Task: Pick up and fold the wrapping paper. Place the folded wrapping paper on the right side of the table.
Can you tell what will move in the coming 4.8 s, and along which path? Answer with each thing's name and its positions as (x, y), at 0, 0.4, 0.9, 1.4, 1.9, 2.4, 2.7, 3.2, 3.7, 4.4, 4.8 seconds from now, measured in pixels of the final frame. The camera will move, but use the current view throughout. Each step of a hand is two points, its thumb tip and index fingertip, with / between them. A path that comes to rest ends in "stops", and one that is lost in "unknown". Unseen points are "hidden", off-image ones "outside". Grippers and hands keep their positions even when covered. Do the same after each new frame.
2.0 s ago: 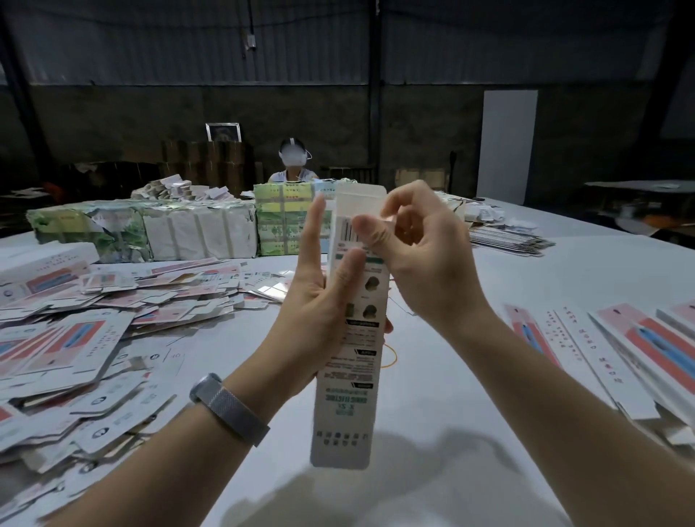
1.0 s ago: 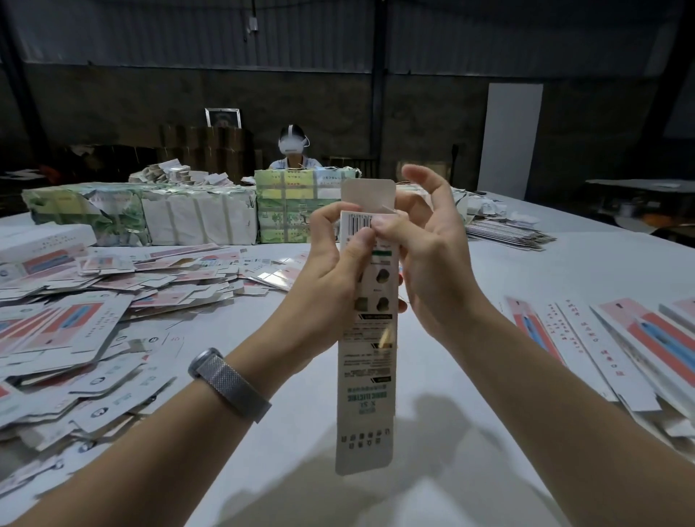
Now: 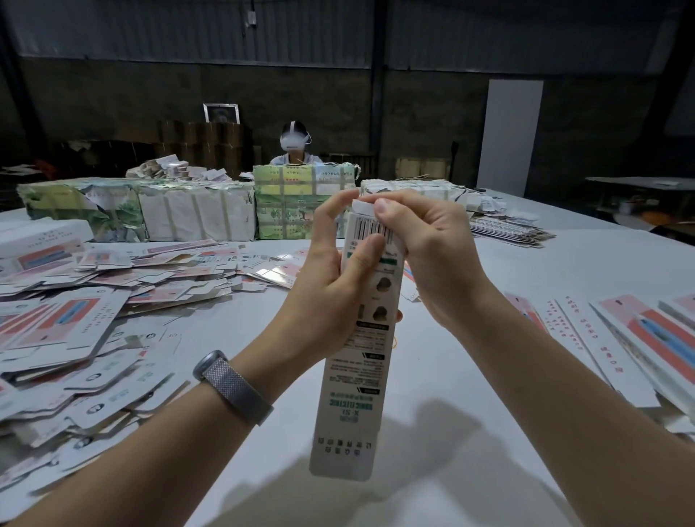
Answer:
white printed paper carton: (358, 337) (355, 333) (338, 344) (366, 323) (451, 299) outside outside hidden hidden hidden hidden
left hand: (378, 238)/(366, 193) (372, 230)/(368, 176) (373, 230)/(377, 183) (348, 208)/(354, 183) (394, 222)/(381, 175) unknown
right hand: (381, 203)/(355, 206) (383, 199)/(358, 199) (395, 208)/(357, 211) (361, 198)/(351, 179) (380, 240)/(395, 172) outside outside (320, 270)/(327, 288) (278, 302)/(282, 319) (287, 300)/(293, 318) (292, 281)/(291, 296)

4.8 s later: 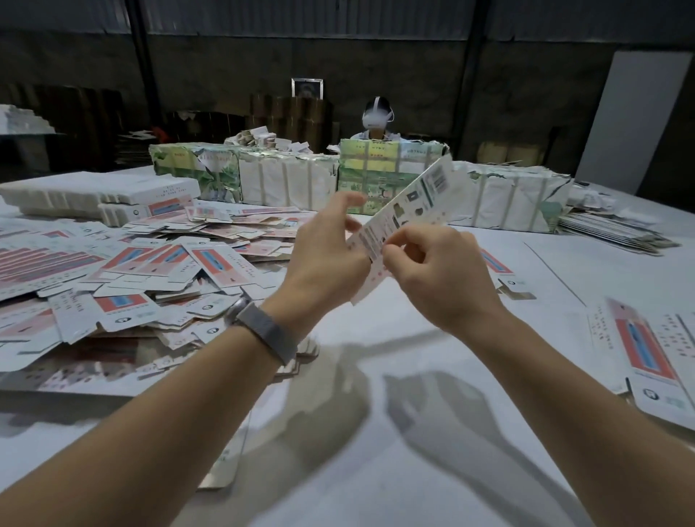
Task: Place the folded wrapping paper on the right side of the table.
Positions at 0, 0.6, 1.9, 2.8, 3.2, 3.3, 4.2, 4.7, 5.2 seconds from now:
white printed paper carton: (397, 223) (412, 247) (412, 287) (476, 263) (485, 271) (484, 274) (457, 295) (450, 298) (443, 299)
left hand: (359, 240)/(369, 196) (390, 282)/(406, 244) (406, 203)/(458, 249) (440, 190)/(426, 151) (431, 190)/(437, 179) (435, 189)/(440, 183) (446, 207)/(444, 179) (444, 207)/(447, 167) (442, 214)/(445, 166)
right hand: (387, 248)/(385, 262) (401, 212)/(429, 159) (406, 199)/(429, 215) (441, 171)/(469, 158) (446, 174)/(440, 174) (448, 177)/(443, 180) (460, 187)/(438, 181) (452, 198)/(425, 189) (456, 192)/(430, 186)

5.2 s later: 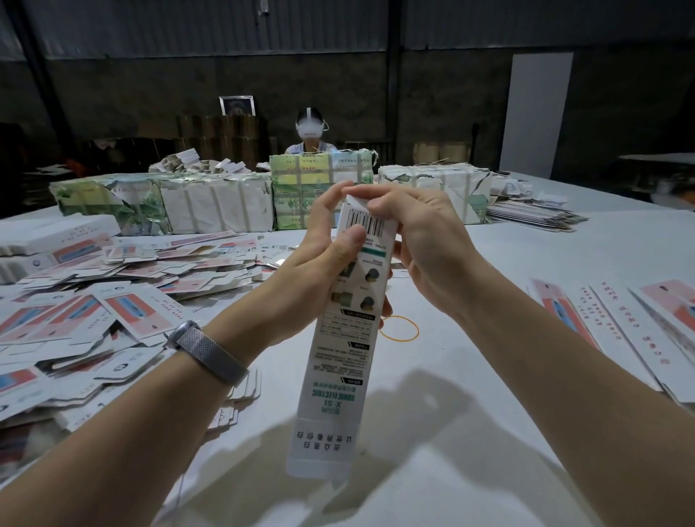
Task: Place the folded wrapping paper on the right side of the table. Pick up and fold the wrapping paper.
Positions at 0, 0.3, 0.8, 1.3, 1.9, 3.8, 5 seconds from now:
white printed paper carton: (344, 335) (343, 334) (331, 328) (339, 333) (353, 340) outside hidden
white printed paper carton: (139, 312) (139, 312) (139, 312) (139, 312) (139, 312) hidden (290, 243)
left hand: (358, 229)/(356, 179) (367, 239)/(353, 181) (348, 217)/(338, 167) (348, 220)/(348, 173) (351, 211)/(351, 169) (388, 270)/(388, 256) (280, 259)/(298, 219)
right hand: (372, 203)/(343, 201) (367, 210)/(350, 213) (369, 194)/(346, 200) (364, 207)/(345, 206) (356, 206)/(347, 206) (526, 233)/(510, 232) (310, 271)/(299, 278)

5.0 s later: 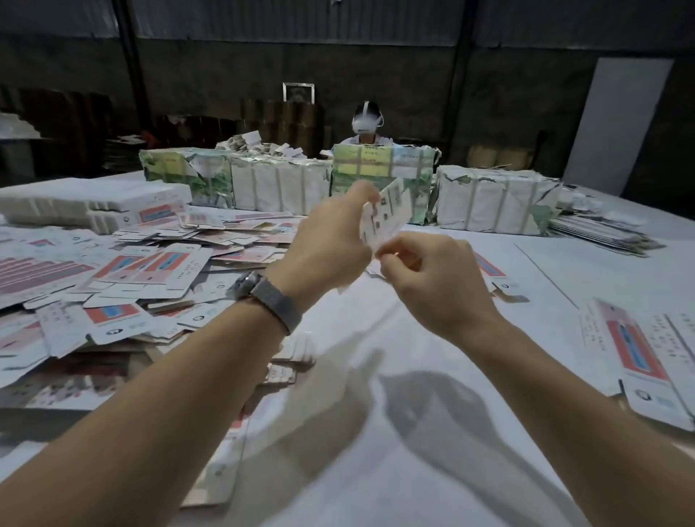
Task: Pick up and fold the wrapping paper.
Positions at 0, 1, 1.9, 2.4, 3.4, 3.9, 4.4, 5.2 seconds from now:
white printed paper carton: (375, 226) (434, 289) (421, 280) (406, 305) (474, 288) (481, 306) (478, 308) (463, 305)
left hand: (349, 242)/(371, 206) (403, 336)/(423, 238) (457, 244)/(459, 200) (430, 218)/(460, 250) (444, 211)/(445, 179) (459, 226)/(457, 178) (463, 229)/(458, 171) (457, 229)/(460, 173)
right hand: (383, 255)/(370, 260) (420, 222)/(436, 174) (438, 187)/(463, 210) (437, 212)/(457, 248) (474, 188)/(460, 193) (485, 213)/(484, 171) (475, 194)/(453, 195) (484, 192)/(451, 198)

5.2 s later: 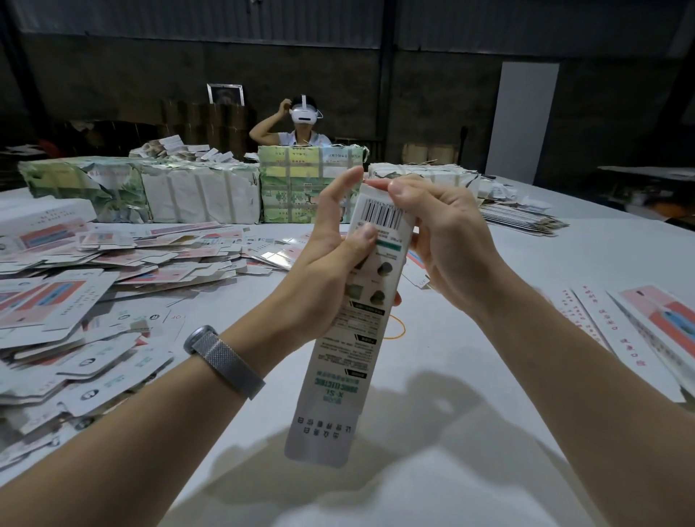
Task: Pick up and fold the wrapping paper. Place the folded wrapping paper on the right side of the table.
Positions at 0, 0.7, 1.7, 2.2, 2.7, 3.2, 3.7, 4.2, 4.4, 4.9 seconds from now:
white printed paper carton: (351, 324) (336, 325) (482, 290) (621, 304) outside stops
white printed paper carton: hidden hidden hidden hidden hidden hidden (101, 291) (223, 278) (260, 238) (361, 273)
left hand: (371, 229)/(368, 170) (358, 217)/(362, 167) (391, 208)/(410, 171) unknown
right hand: (394, 188)/(363, 197) (380, 191)/(354, 187) (397, 203)/(404, 155) outside (496, 248)/(481, 245) (256, 294)/(248, 300) (255, 311)/(249, 322) (233, 290)/(227, 299) (244, 273)/(234, 272) (367, 190)/(397, 151)

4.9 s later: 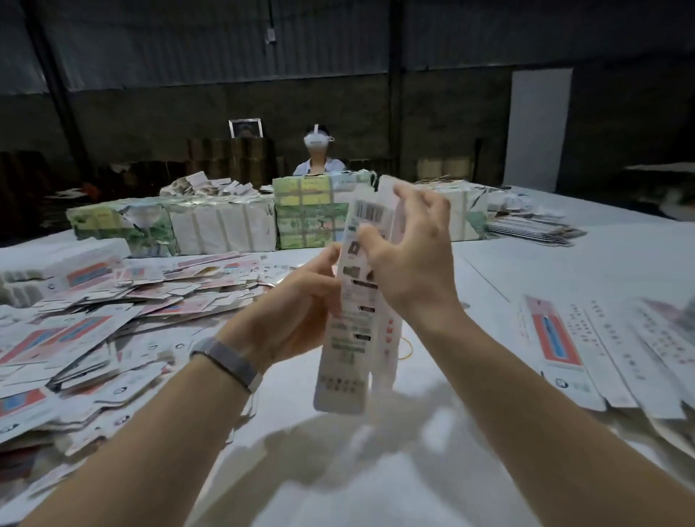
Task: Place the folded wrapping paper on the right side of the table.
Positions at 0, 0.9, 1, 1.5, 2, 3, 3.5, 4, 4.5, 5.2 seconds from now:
white printed paper carton: (361, 299) (354, 343) (350, 338) (364, 328) (356, 320) (375, 348) (368, 352) (363, 346) (362, 345) (363, 335)
left hand: (349, 313)/(379, 253) (366, 256)/(375, 257) (370, 258)/(376, 251) (374, 255)/(360, 212) (360, 251)/(352, 209) (377, 254)/(366, 212) (378, 257)/(368, 215) (381, 260)/(373, 214) (368, 244)/(366, 202) (358, 230)/(359, 214)
right hand: (361, 222)/(388, 185) (370, 241)/(393, 260) (373, 239)/(393, 265) (372, 218)/(391, 227) (371, 236)/(366, 222) (388, 218)/(380, 236) (385, 230)/(363, 228) (390, 224)/(368, 226) (384, 220)/(356, 217) (371, 222)/(371, 218)

